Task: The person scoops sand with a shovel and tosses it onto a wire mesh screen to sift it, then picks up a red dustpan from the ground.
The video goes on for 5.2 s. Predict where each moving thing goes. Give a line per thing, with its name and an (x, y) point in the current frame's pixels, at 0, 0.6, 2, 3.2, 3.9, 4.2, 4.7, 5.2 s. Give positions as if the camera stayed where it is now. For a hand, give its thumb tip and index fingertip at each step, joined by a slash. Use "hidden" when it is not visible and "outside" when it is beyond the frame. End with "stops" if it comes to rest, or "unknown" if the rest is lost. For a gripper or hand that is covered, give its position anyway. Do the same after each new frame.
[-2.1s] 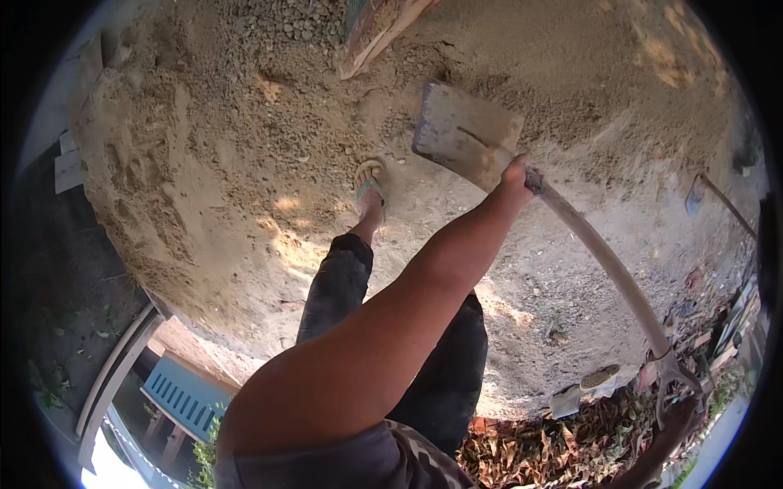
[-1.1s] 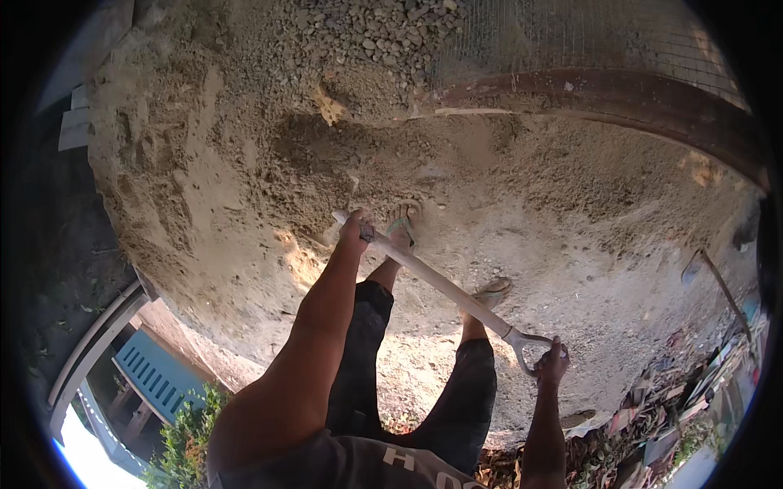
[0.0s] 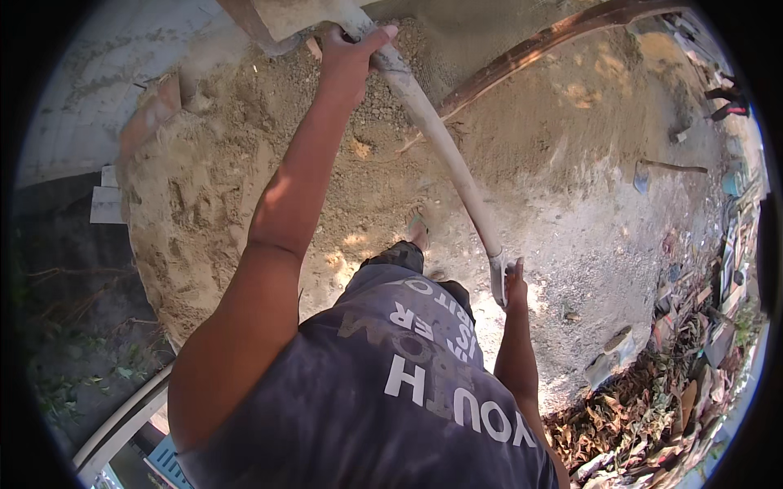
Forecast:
metal shovel with D-handle: (414, 100) (447, 269) (398, 211) (351, 126) (316, 184) (308, 262) (376, 299) (337, 218)
left hand: (388, 33)/(370, 25) (438, 242)/(436, 245) (389, 187)/(387, 188) (358, 81)/(348, 81) (302, 143)/(301, 148) (290, 228)/(290, 233) (373, 274)/(371, 276) (337, 192)/(335, 194)
right hand: (522, 258)/(504, 272) (548, 364)/(541, 375) (472, 298)/(464, 305) (410, 299)/(397, 310) (460, 340)/(443, 354) (459, 361)/(450, 375) (463, 402)/(451, 412) (388, 324)/(377, 332)

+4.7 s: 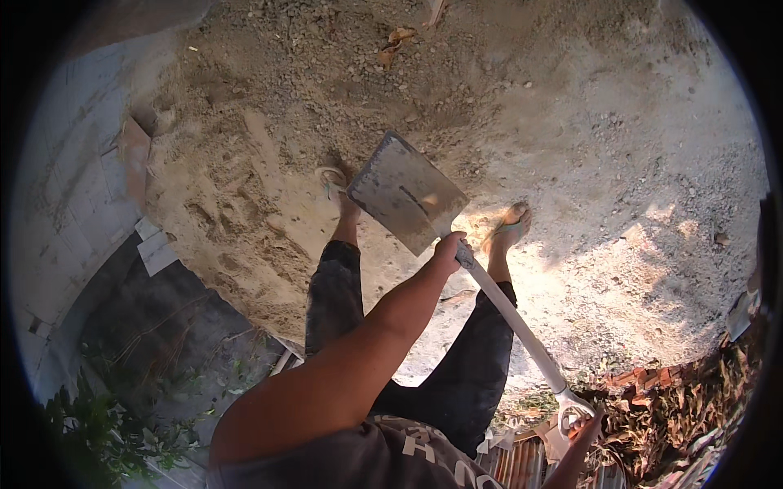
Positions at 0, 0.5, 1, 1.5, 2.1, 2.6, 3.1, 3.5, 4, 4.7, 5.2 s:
metal shovel with D-handle: (477, 273) (378, 163) (396, 156) (353, 253) (276, 82) hidden (252, 186) (461, 207) (509, 170) (440, 104) (366, 196)
left hand: (464, 232)/(462, 235) (367, 123)/(365, 127) (375, 116)/(375, 120) (323, 195)/(322, 204) (247, 20)/(258, 25) unknown
right hand: (606, 405)/(590, 420) (502, 307)/(488, 325) (534, 304)/(525, 307) (640, 369)/(621, 399) (635, 358)/(608, 369) (556, 134)/(536, 178) (711, 340)/(690, 360) (654, 371)/(641, 385) (639, 335)/(623, 340) (618, 241)/(605, 251) (652, 309)/(640, 327)

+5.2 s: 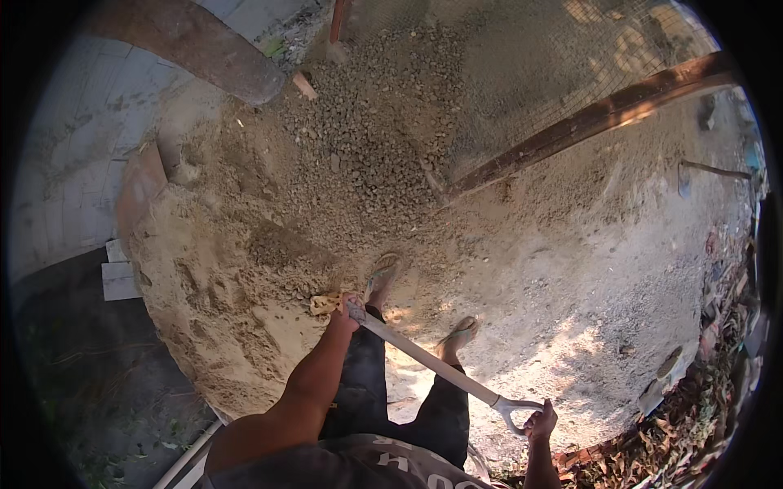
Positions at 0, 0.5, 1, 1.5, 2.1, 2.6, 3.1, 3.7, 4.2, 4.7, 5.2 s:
metal shovel with D-handle: (385, 333) (381, 161) (368, 72) (366, 325) (361, 351) (623, 106) hidden outside (482, 77) outside outside
left hand: (352, 293)/(348, 299) (354, 83)/(337, 84) unknown
right hand: (548, 401)/(539, 410) (480, 390)/(459, 403) (484, 361)/(465, 373) (563, 396)/(569, 408) (637, 385)/(621, 382) unknown

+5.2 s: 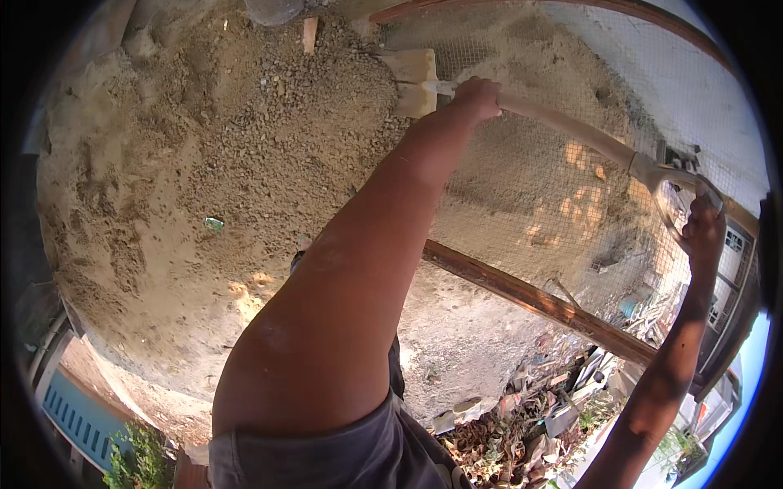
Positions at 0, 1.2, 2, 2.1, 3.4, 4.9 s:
metal shovel with D-handle: (529, 110) (509, 245) (519, 172) (517, 171) (407, 107) outside
left hand: (492, 110)/(488, 94) (482, 221)/(478, 210) (477, 163)/(474, 148) (473, 161)/(470, 146) (414, 69)/(409, 58) (289, 351)/(282, 343)
right hand: (698, 187)/(692, 183) (670, 323)/(668, 309) (708, 239)/(695, 227) (711, 239)/(697, 225) (543, 319)/(617, 251) (365, 474)/(365, 469)

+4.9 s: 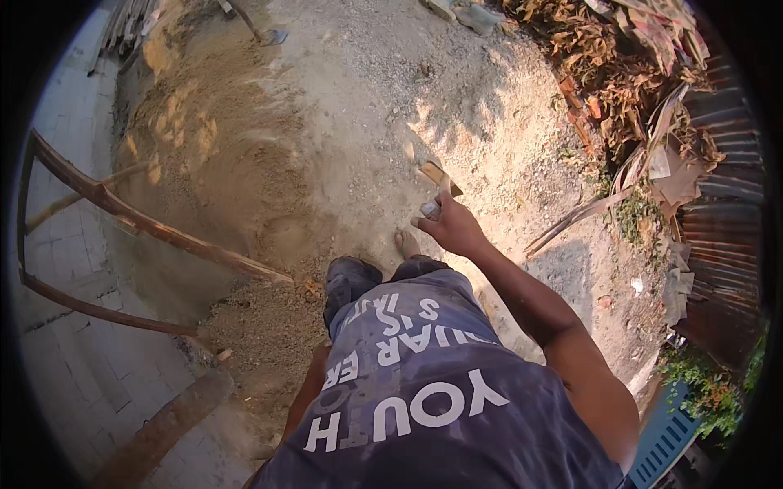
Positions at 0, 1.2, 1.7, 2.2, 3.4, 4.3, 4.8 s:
metal shovel with D-handle: (434, 196) (620, 172) (636, 105) hidden hidden hidden hidden
left hand: (325, 329)/(329, 332) (476, 181)/(469, 184) (464, 267)/(468, 276) (372, 191)/(375, 198) (253, 49)/(257, 52) unknown
right hand: (418, 226)/(438, 208) (662, 148)/(665, 153) (496, 156)/(490, 152) (483, 70)/(480, 66) outside outside outside

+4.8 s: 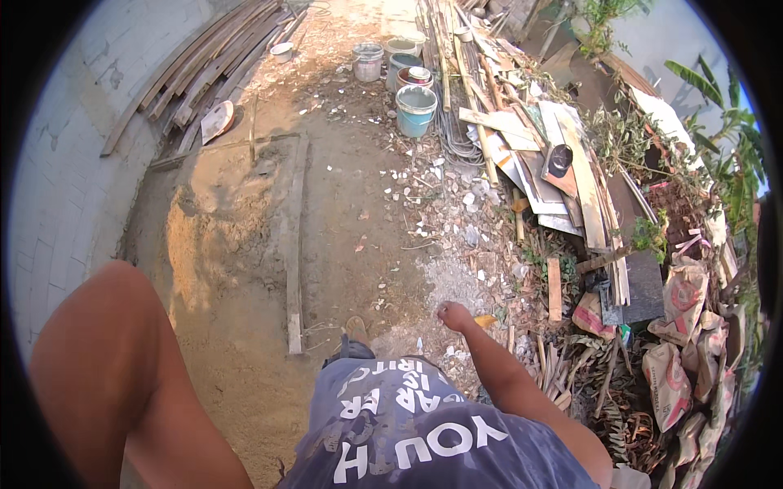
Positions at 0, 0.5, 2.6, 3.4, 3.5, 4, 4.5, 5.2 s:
red plastic dustpan: (217, 121) (217, 121) (217, 121) (217, 121) (217, 121) (217, 109) (252, 80) (287, 111)
right hand: (435, 311)/(438, 311) (450, 283)/(454, 288) (292, 60)/(294, 63) (243, 96)/(243, 100) (242, 100)/(241, 103) (238, 98)/(238, 99) (243, 75)/(240, 79) (281, 101)/(278, 106)

